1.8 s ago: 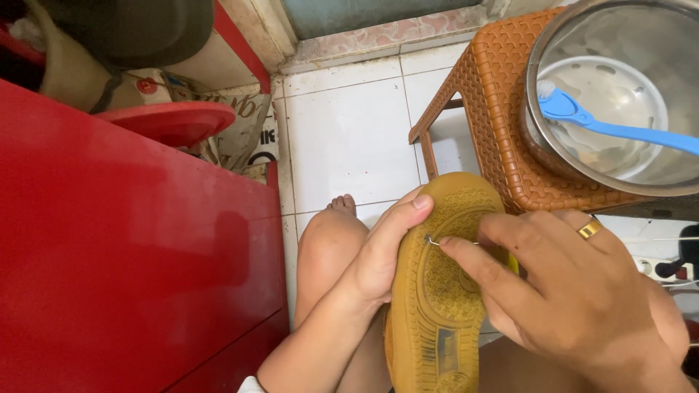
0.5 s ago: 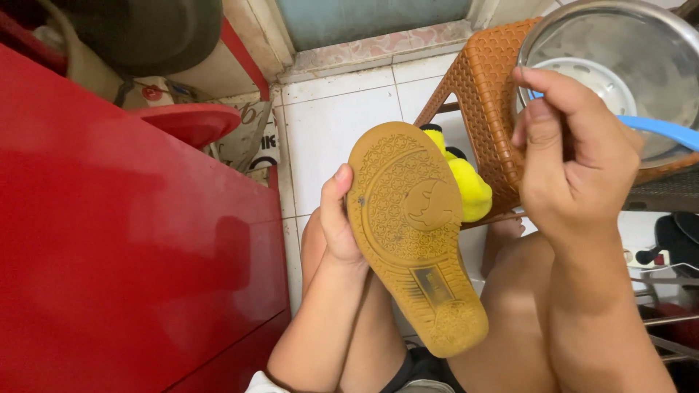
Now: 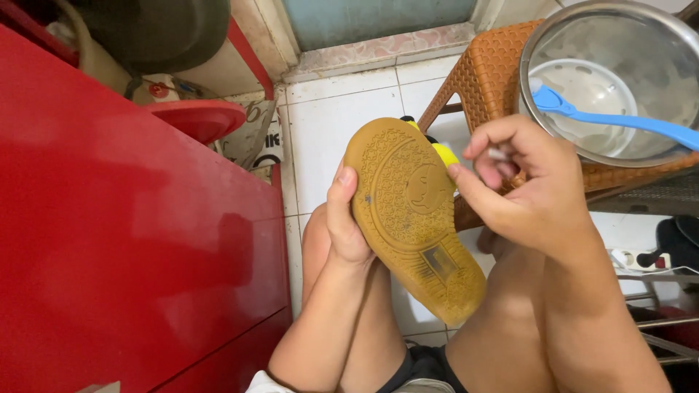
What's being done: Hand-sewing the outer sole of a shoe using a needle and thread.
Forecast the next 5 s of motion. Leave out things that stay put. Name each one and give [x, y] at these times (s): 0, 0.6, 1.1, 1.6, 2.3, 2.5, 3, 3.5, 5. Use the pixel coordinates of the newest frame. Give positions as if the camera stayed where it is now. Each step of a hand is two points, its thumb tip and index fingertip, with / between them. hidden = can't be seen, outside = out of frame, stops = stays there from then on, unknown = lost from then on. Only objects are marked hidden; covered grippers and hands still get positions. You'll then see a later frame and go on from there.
thin metal hooked needle tool: [481, 166] [513, 167] [450, 184] [443, 186] [443, 184] [443, 185] [446, 185] [446, 190] [446, 197]
left hand: [348, 170]/[399, 143] [343, 168]/[391, 143] [340, 157]/[384, 141] [341, 163]/[389, 142] [341, 162]/[382, 142] [342, 161]/[381, 143] [343, 163]/[384, 144] [344, 162]/[385, 141] [345, 163]/[389, 147]
right hand: [454, 170]/[468, 154] [511, 177]/[488, 157] [492, 173]/[464, 182] [479, 174]/[455, 184] [483, 169]/[455, 182] [481, 169]/[456, 183] [478, 172]/[458, 183] [490, 175]/[460, 189] [477, 184]/[459, 193]

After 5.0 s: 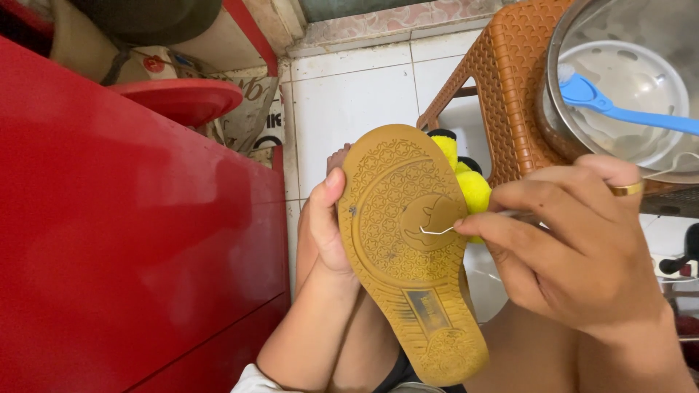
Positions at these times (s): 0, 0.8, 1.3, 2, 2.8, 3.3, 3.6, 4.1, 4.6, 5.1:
thin metal hooked needle tool: [449, 229] [451, 231] [453, 230] [452, 229] [447, 229] [448, 228] [449, 229] [448, 228] [451, 237] [464, 217]
left hand: [335, 174]/[387, 158] [336, 174]/[388, 159] [339, 175]/[390, 159] [339, 174]/[391, 163] [338, 176]/[389, 163] [338, 174]/[391, 159] [339, 175]/[390, 162] [339, 176]/[392, 162] [341, 179]/[393, 164] [334, 181]/[366, 170]
right hand: [488, 216]/[465, 226] [488, 215]/[467, 225] [487, 216]/[467, 224] [485, 220]/[467, 224] [486, 219]/[464, 224] [494, 216]/[465, 223] [494, 214]/[466, 221] [496, 217]/[465, 221] [487, 223]/[467, 230] [499, 207]/[481, 213]

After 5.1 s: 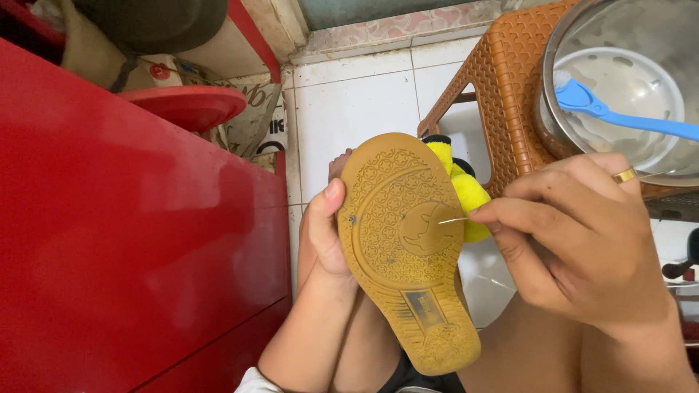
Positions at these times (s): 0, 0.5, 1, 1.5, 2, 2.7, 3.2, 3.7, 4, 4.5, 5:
thin metal hooked needle tool: [463, 219] [454, 227] [428, 244] [426, 243] [423, 245] [472, 185] [471, 188] [473, 189] [471, 193] [440, 219] [441, 219]
left hand: [335, 185]/[367, 173] [326, 175]/[370, 159] [339, 173]/[397, 160] [342, 175]/[398, 161] [342, 174]/[400, 162] [341, 184]/[389, 162] [342, 186]/[390, 166] [339, 187]/[389, 168] [344, 190]/[393, 172] [349, 188]/[403, 166] [350, 188]/[400, 166]
right hand: [497, 209]/[479, 215] [491, 214]/[469, 223] [465, 237]/[441, 238] [461, 236]/[436, 236] [459, 240]/[435, 239] [502, 181]/[489, 185] [498, 182]/[489, 189] [498, 183]/[488, 190] [498, 187]/[486, 192] [472, 211]/[453, 213] [474, 211]/[456, 214]

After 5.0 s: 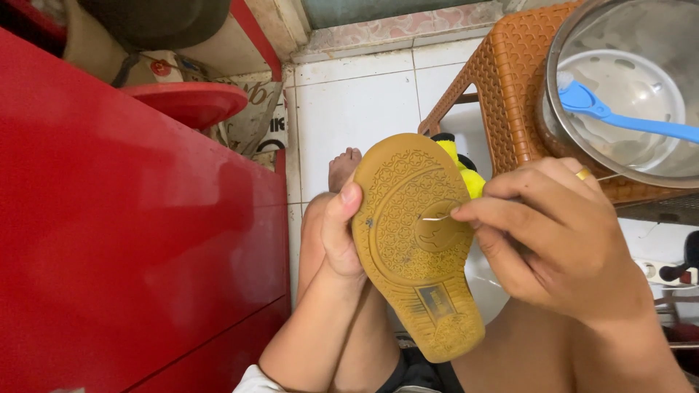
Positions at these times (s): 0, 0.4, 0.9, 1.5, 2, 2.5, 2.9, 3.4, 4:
thin metal hooked needle tool: [446, 217] [451, 216] [442, 226] [443, 231] [456, 227] stops
left hand: [354, 185]/[405, 164] [356, 187]/[403, 166] [356, 186]/[407, 165] [358, 189]/[407, 166] [363, 197]/[410, 165] stops
right hand: [479, 209]/[460, 212] [482, 206]/[463, 211] [482, 216]/[458, 218] [487, 218]/[460, 224] [493, 218]/[467, 222] [489, 221]/[466, 227] [493, 217]/[469, 223] [489, 216]/[467, 218] [486, 215]/[467, 218]

